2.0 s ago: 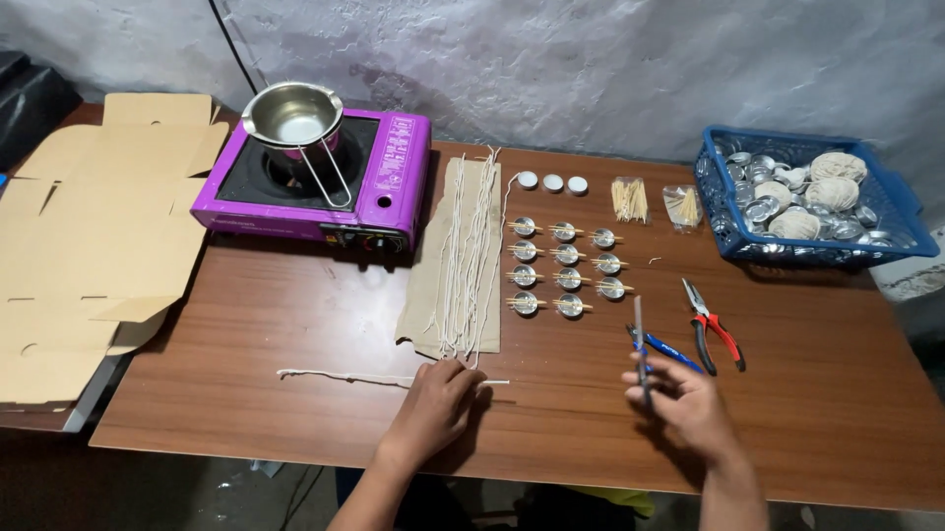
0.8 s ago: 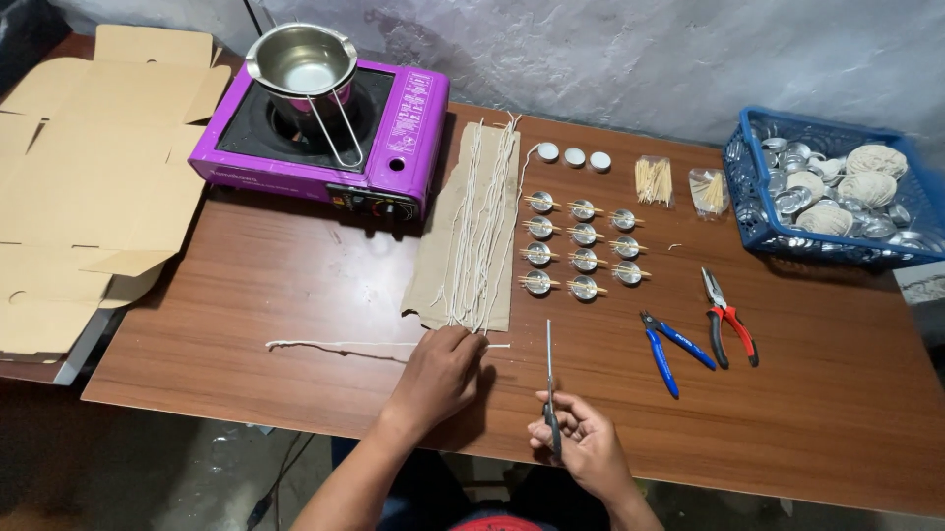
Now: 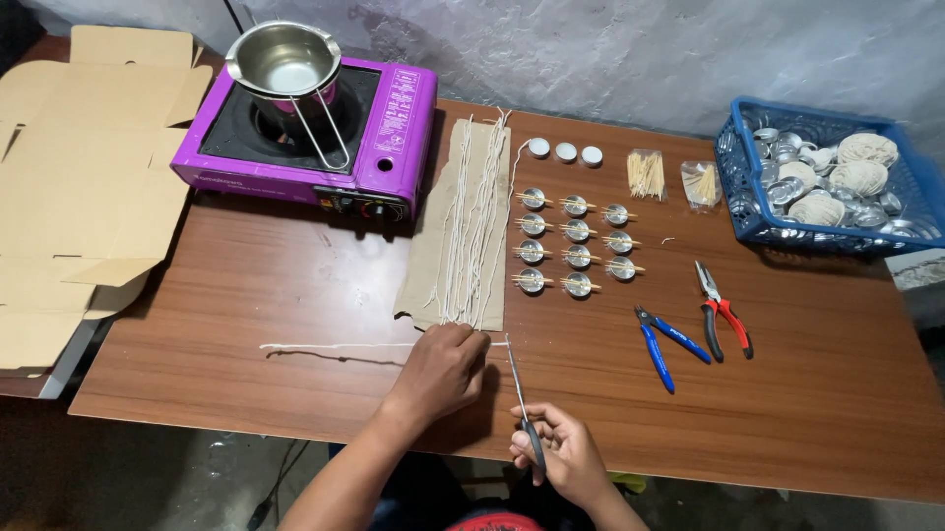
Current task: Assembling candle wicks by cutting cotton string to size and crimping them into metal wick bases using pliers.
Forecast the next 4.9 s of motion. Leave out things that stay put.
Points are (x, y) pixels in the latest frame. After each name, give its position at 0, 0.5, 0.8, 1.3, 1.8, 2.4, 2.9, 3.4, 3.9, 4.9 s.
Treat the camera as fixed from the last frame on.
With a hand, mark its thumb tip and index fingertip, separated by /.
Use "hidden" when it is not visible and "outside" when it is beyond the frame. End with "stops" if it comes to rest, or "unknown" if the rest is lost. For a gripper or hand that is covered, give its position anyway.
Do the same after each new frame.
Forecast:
black-handled scissors: (523, 410) (512, 403) stops
right hand: (516, 436)/(512, 415) (503, 424)/(499, 404) (500, 421)/(496, 401) (500, 419)/(495, 399) (498, 418)/(494, 399) (496, 415)/(494, 396) (498, 413)/(495, 403) stops

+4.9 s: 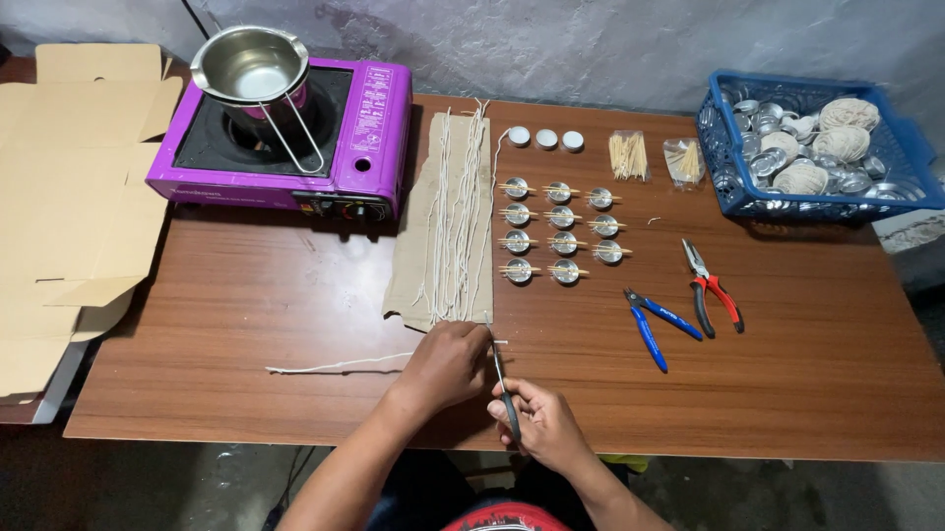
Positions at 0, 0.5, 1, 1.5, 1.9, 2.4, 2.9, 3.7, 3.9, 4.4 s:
black-handled scissors: (503, 389) (509, 389) (532, 378) (702, 294) (757, 269) (754, 259) (751, 252) stops
long knotted cotton string: (365, 360) (367, 363) (348, 354) (334, 352) stops
short piece of cotton wick: hidden hidden hidden (470, 307) (484, 317) (502, 329) (520, 340) stops
left hand: (480, 354)/(475, 353) (479, 354)/(478, 351) (466, 349)/(458, 349) (462, 314)/(462, 306) (459, 301)/(456, 305) (510, 337)/(502, 328) (513, 340)/(508, 339) (505, 331)/(502, 324) stops
right hand: (493, 406)/(493, 398) (492, 407)/(491, 397) (512, 407)/(513, 379) (699, 329)/(703, 291) (757, 294)/(758, 268) (748, 282)/(748, 271) (749, 285)/(744, 274) (650, 218)/(636, 181) (638, 222)/(637, 176) (647, 164)/(646, 159)

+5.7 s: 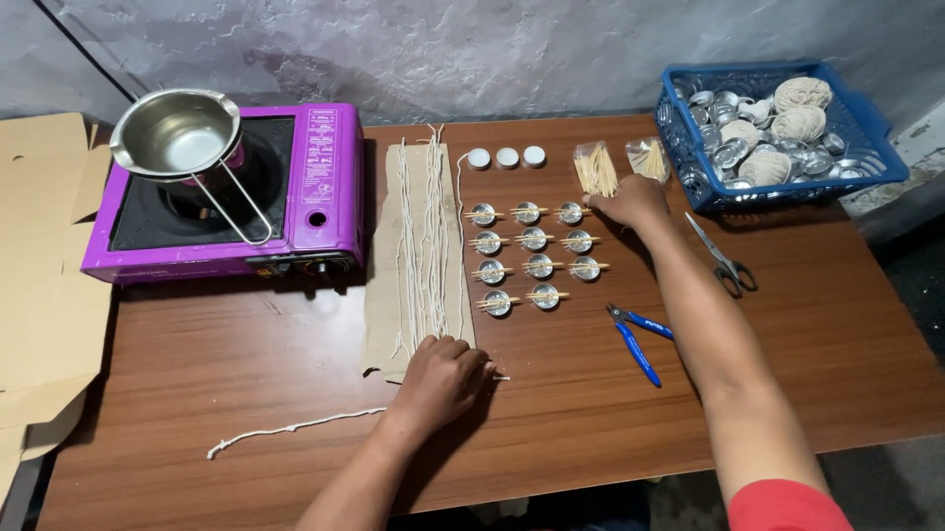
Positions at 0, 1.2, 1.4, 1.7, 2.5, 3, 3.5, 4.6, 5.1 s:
pair of wooden toothpicks: hidden (610, 201) (616, 207) (615, 219) (501, 332) (503, 338) (504, 339) (509, 345) (505, 354)
left hand: (488, 366)/(484, 361) (486, 368)/(484, 364) (485, 368)/(484, 362) (487, 354)/(486, 347) (503, 332)/(497, 318) (504, 341)/(498, 314) (511, 344)/(503, 318) (498, 354)/(498, 342) (496, 360)/(492, 355)
right hand: (588, 206)/(613, 204) (618, 212)/(619, 214) (623, 214)/(628, 215) (632, 239)/(632, 233) (513, 344)/(510, 334) (513, 352)/(507, 343) (510, 351)/(505, 344) (514, 350)/(509, 349) (514, 358)/(517, 358)

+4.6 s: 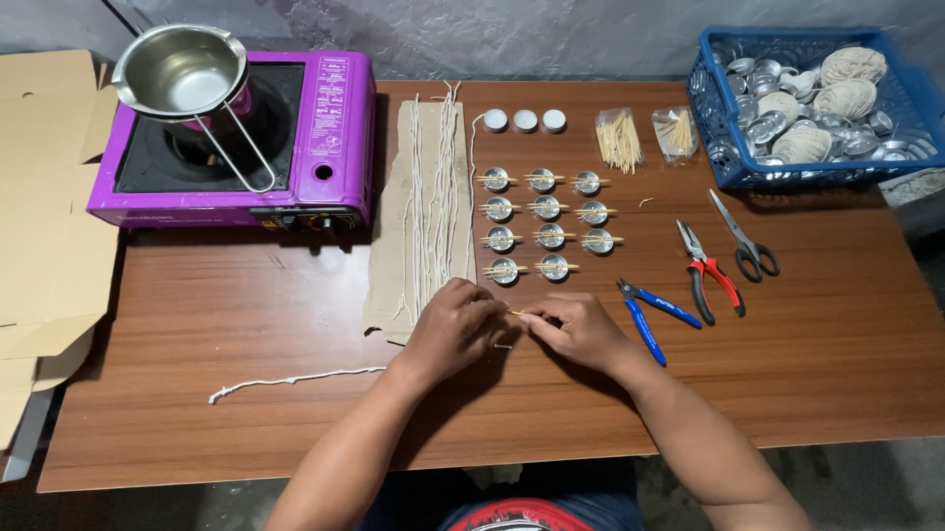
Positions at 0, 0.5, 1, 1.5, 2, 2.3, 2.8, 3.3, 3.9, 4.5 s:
pair of wooden toothpicks: (515, 313) (510, 322) (510, 324) (493, 295) (493, 297) (488, 294) (489, 289) (492, 292) (501, 308) (510, 311)
bundle of thin wire ties: hidden hidden hidden hidden hidden hidden hidden hidden (731, 258) (531, 362)
left hand: (504, 321)/(504, 308) (501, 327)/(497, 322) (501, 325)/(497, 320) (479, 302)/(478, 297) (480, 303)/(481, 299) (474, 303)/(477, 293) (477, 303)/(477, 291) (480, 305)/(482, 291) (492, 316)/(493, 311) (505, 324)/(507, 314)
right hand: (521, 317)/(516, 316) (519, 326)/(523, 327) (517, 329)/(519, 328) (657, 230)/(646, 220) (755, 183)/(754, 176) (874, 133)/(860, 125) (886, 88)/(906, 74) outside (729, 225)/(737, 206) (524, 327)/(517, 313)

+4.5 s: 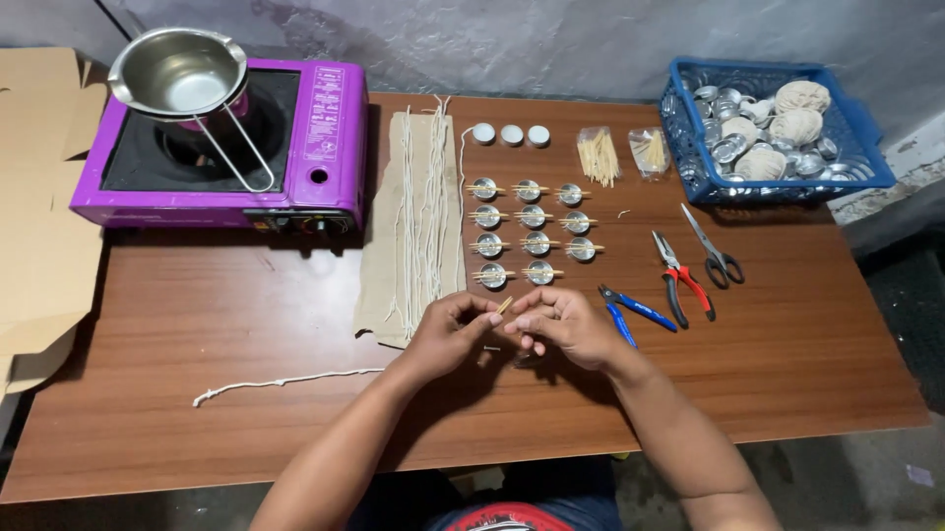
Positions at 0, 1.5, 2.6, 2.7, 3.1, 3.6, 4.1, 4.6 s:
pair of wooden toothpicks: (503, 307) (512, 320) (513, 317) (514, 318) (514, 334) (523, 346) (516, 320) (505, 330)
bundle of thin wire ties: (524, 355) (540, 375) (538, 375) (541, 376) (555, 381) (576, 388) (559, 386) (558, 387)
left hand: (499, 319)/(500, 310) (507, 325)/(507, 320) (502, 319)/(504, 312) (502, 322)/(503, 315) (505, 335)/(506, 333) (511, 354)/(514, 349) (505, 324)/(505, 317) (498, 335)/(498, 331)
right hand: (517, 322)/(510, 309) (523, 314)/(519, 308) (519, 335)/(518, 327) (520, 332)/(519, 327) (523, 333)/(522, 333) (521, 331)/(519, 333) (510, 331)/(508, 330) (517, 333)/(509, 328)

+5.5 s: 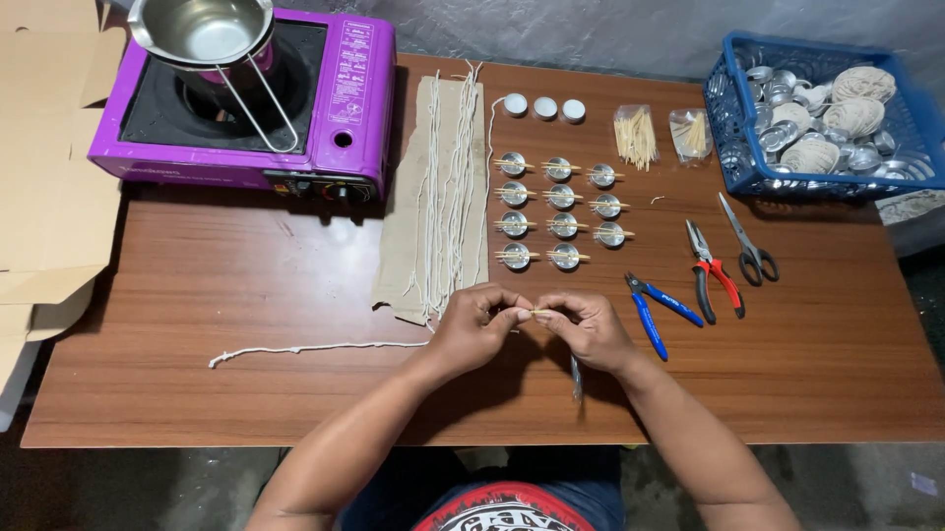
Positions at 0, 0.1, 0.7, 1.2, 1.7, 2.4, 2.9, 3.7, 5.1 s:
pair of wooden toothpicks: (539, 313) (538, 307) (532, 302) (532, 300) (537, 299) (536, 302) (540, 301) (532, 309) (528, 293)
bundle of thin wire ties: (576, 375) (574, 375) (556, 382) (560, 375) (565, 372) (571, 375) (579, 377) (575, 377) (569, 357)
right hand: (540, 316)/(530, 309) (541, 314)/(532, 308) (538, 304)/(534, 297) (542, 301)/(538, 295) (545, 300)/(543, 294) (545, 302)/(542, 298) (547, 297)/(543, 297) (538, 306)/(533, 297) (641, 319)/(663, 268)

